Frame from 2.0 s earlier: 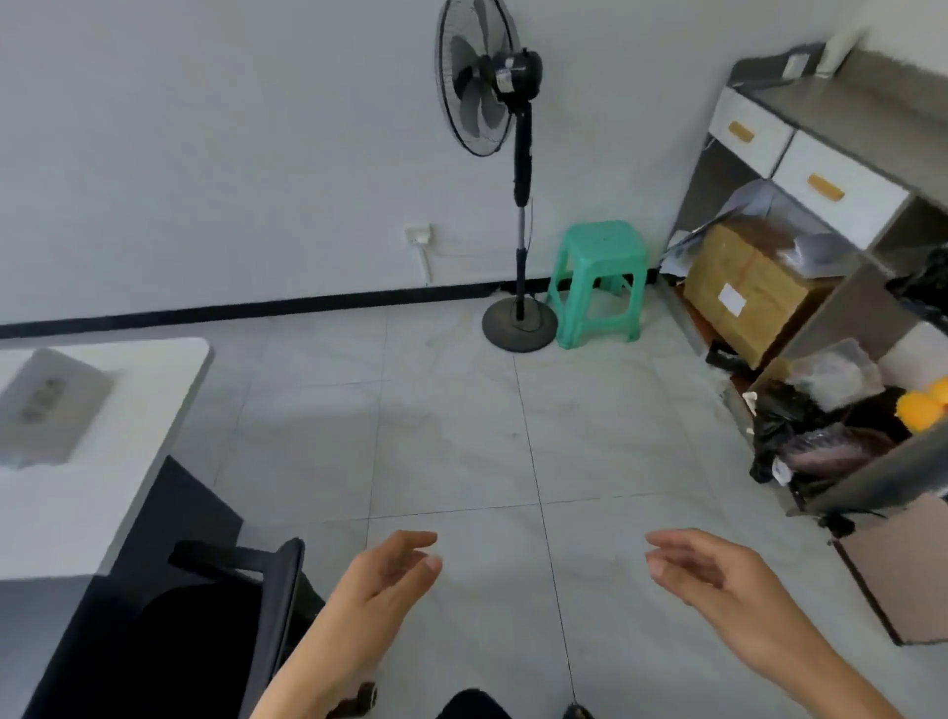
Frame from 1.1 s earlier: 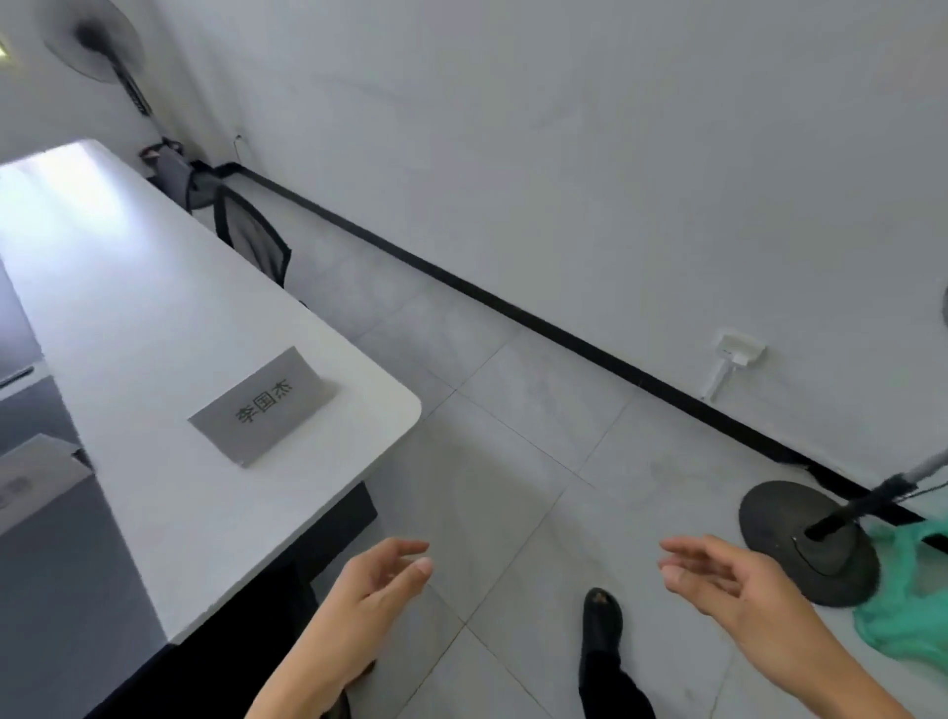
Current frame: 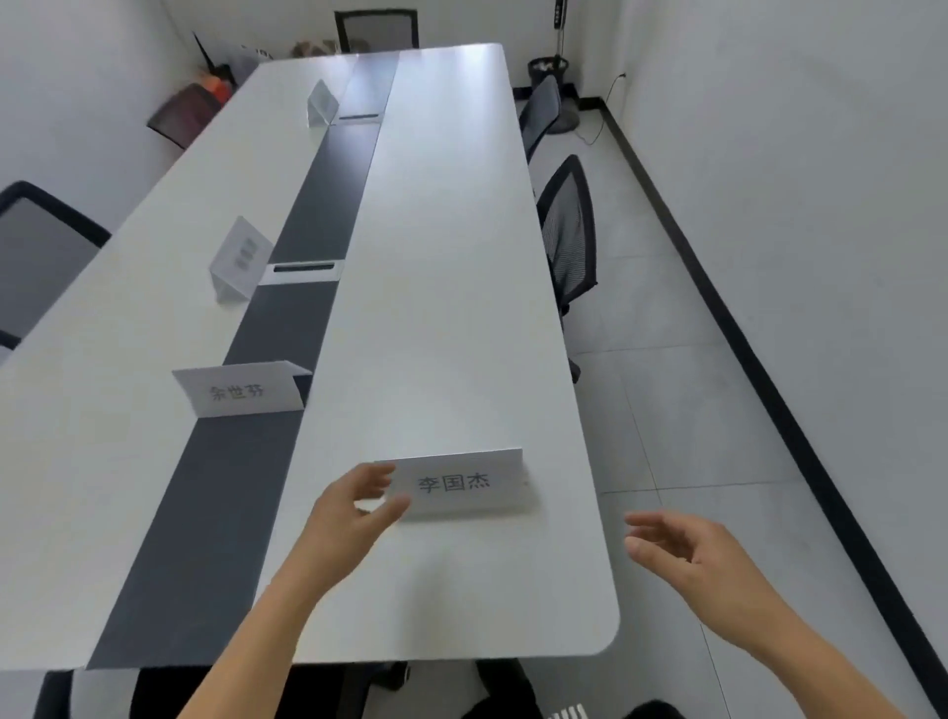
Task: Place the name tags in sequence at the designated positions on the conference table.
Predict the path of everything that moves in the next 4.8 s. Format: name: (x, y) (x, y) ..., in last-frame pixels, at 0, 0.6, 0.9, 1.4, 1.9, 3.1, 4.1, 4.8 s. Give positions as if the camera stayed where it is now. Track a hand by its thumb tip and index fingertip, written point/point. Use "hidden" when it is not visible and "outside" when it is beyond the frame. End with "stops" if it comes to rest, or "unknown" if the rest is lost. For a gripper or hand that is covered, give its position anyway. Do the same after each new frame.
white name tag reading 李国杰: (450, 483) (453, 477) (369, 442) (311, 512) (435, 409) (525, 223) (439, 238) (387, 265)
white name tag reading 左铉封: hidden hidden (456, 485) (448, 473) (600, 379) (672, 156) (524, 125) (470, 151)
left hand: (406, 498)/(399, 469) (401, 467)/(403, 445) (297, 413)/(313, 420) (232, 530)/(271, 520) (372, 417)/(406, 407) (511, 215)/(518, 213) (441, 218)/(440, 219) (389, 235)/(372, 230)
right hand: (625, 551)/(620, 528) (540, 484)/(541, 477) (509, 473)/(514, 430) (488, 467)/(486, 438) (653, 356)/(646, 366) (702, 136)/(698, 151) (523, 102)/(525, 111) (471, 130)/(472, 137)

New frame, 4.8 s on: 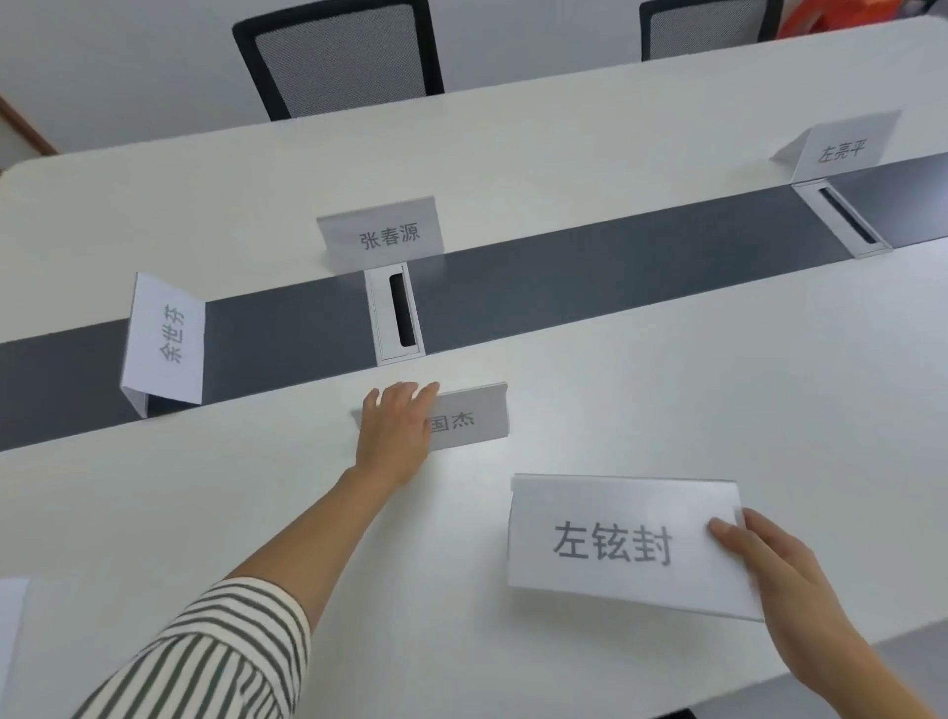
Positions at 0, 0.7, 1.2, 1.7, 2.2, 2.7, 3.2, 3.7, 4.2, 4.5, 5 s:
white name tag reading 李国杰: (438, 420) (425, 376) (410, 369) stops
white name tag reading 左铉封: (625, 544) (640, 550) (767, 637) outside outside outside outside outside (905, 274) (905, 276) (928, 265)
left hand: (423, 418)/(431, 385) (415, 373)/(417, 343) (562, 446)/(563, 433) outside outside outside outside outside (941, 265)/(927, 243) (941, 265)/(928, 242) outside
right hand: (712, 526)/(691, 533) (723, 534)/(702, 533) (920, 663)/(855, 621) outside outside outside outside outside outside stops

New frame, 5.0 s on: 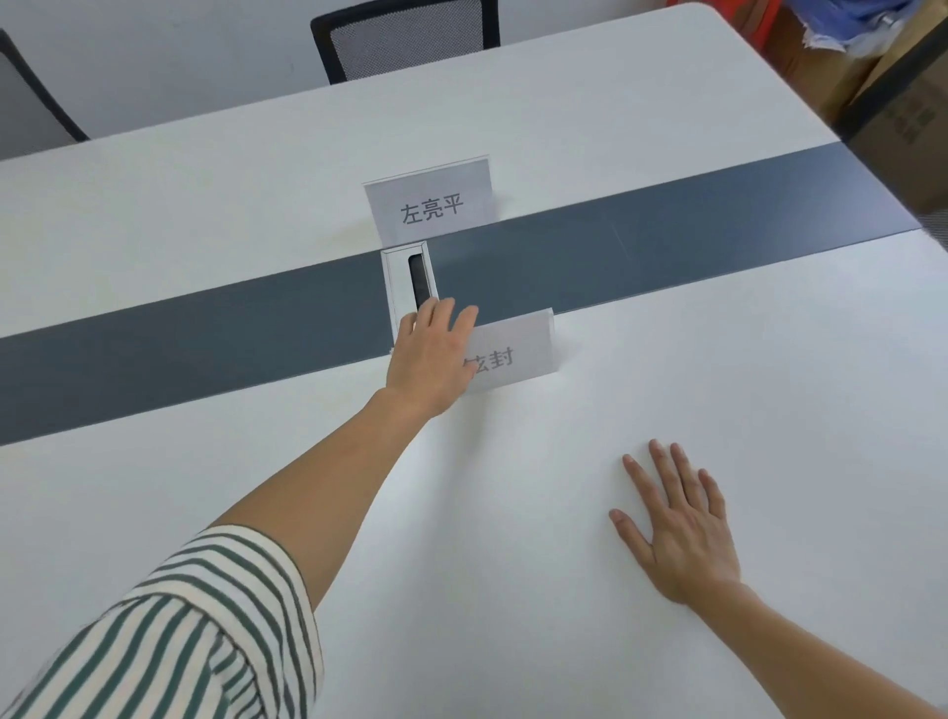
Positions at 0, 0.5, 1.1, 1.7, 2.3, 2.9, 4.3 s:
left hand: (475, 359)/(469, 309) outside unknown
right hand: (622, 510)/(637, 457) (644, 624)/(639, 586) outside unknown

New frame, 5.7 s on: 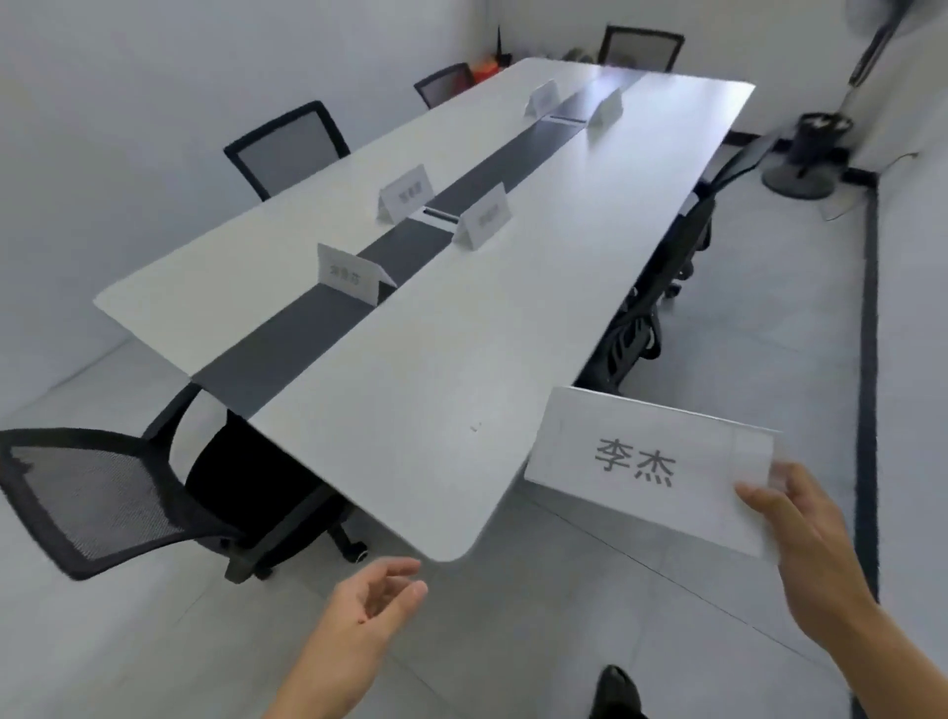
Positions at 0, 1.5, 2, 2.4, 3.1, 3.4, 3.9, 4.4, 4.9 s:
white name tag reading 李杰: (649, 467) outside outside outside outside (923, 39) (873, 10) (808, 0) outside
left hand: (429, 600)/(429, 579) (936, 177)/(916, 192) (935, 130)/(919, 141) (908, 83)/(906, 87) (918, 35)/(910, 42) (872, 38)/(863, 46) outside/(828, 8) outside/(784, 0) outside
right hand: (740, 482)/(730, 469) outside outside outside outside outside outside outside outside

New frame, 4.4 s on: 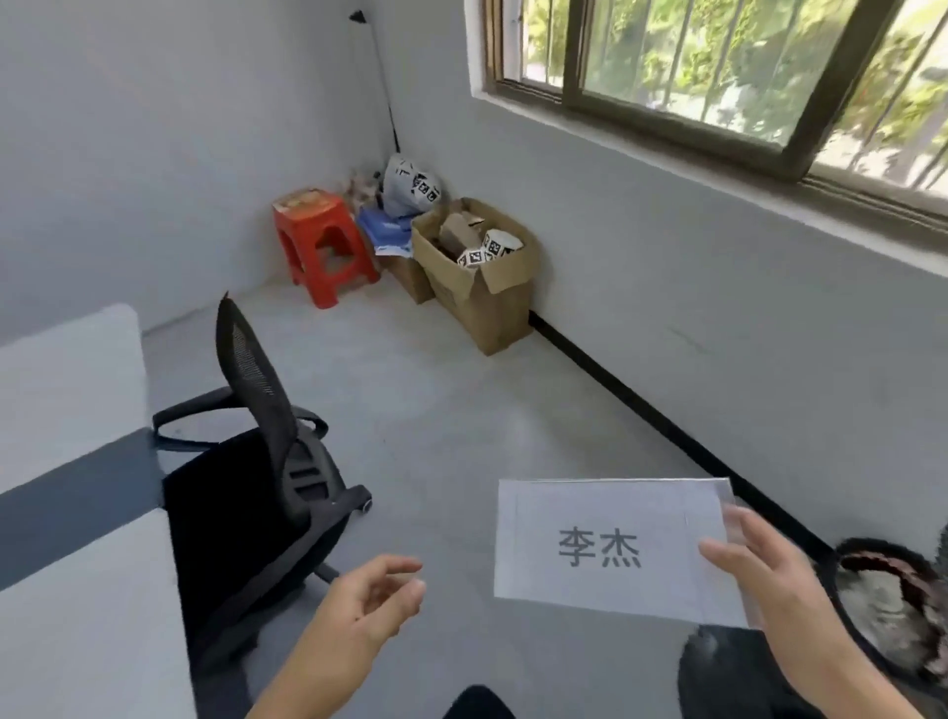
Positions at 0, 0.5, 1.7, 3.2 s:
white name tag reading 李杰: (613, 550) (483, 311) (186, 279) outside
left hand: (425, 591)/(426, 570) (377, 342)/(377, 342) (157, 351)/(156, 352) (45, 540)/(40, 588)
right hand: (699, 544)/(685, 513) (533, 289)/(521, 282) (196, 246)/(189, 251) outside

